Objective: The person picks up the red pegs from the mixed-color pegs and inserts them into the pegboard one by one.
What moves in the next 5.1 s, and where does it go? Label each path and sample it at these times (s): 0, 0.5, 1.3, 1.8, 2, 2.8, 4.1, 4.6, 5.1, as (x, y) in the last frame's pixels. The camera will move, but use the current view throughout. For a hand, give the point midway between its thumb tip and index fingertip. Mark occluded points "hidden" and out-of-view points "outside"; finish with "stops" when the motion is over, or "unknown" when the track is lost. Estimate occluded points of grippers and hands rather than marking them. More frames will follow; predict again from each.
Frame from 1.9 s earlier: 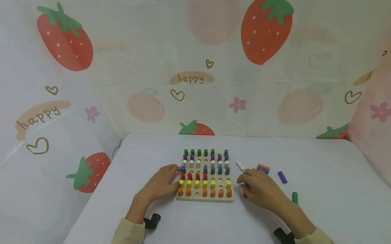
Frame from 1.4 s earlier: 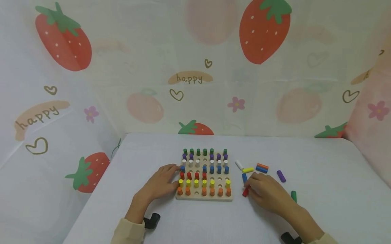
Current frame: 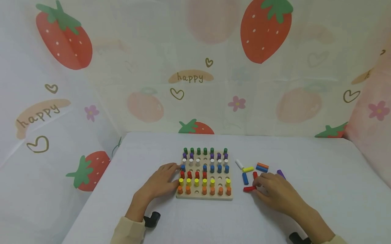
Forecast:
red peg: (249, 189) (248, 188) (241, 184) (235, 182) (234, 181) (226, 179) (212, 175) stops
right hand: (248, 187) (243, 185) (235, 180) (230, 176) (228, 175) (219, 174) (207, 173) (221, 173) (246, 176)

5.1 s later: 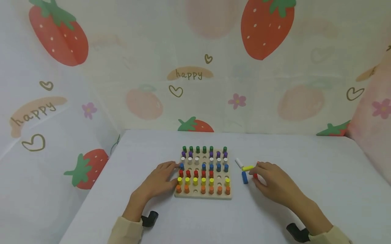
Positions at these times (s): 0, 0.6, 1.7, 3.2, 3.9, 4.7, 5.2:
red peg: (271, 185) (270, 185) (266, 183) (264, 182) (258, 177) (238, 176) (228, 175)
right hand: (246, 175) (259, 181) (262, 181) (258, 180) (250, 177) (231, 172) (222, 171)

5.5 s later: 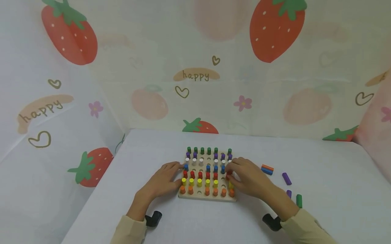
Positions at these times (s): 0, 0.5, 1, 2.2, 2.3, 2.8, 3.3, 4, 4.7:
right hand: (222, 173) (218, 174) (220, 173) (247, 175) (249, 175) (252, 178) (256, 180) (261, 183) (261, 181)

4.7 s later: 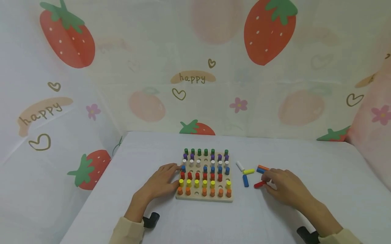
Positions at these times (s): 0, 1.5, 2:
red peg: (260, 184) (239, 176) (231, 177)
right hand: (257, 181) (233, 173) (226, 173)

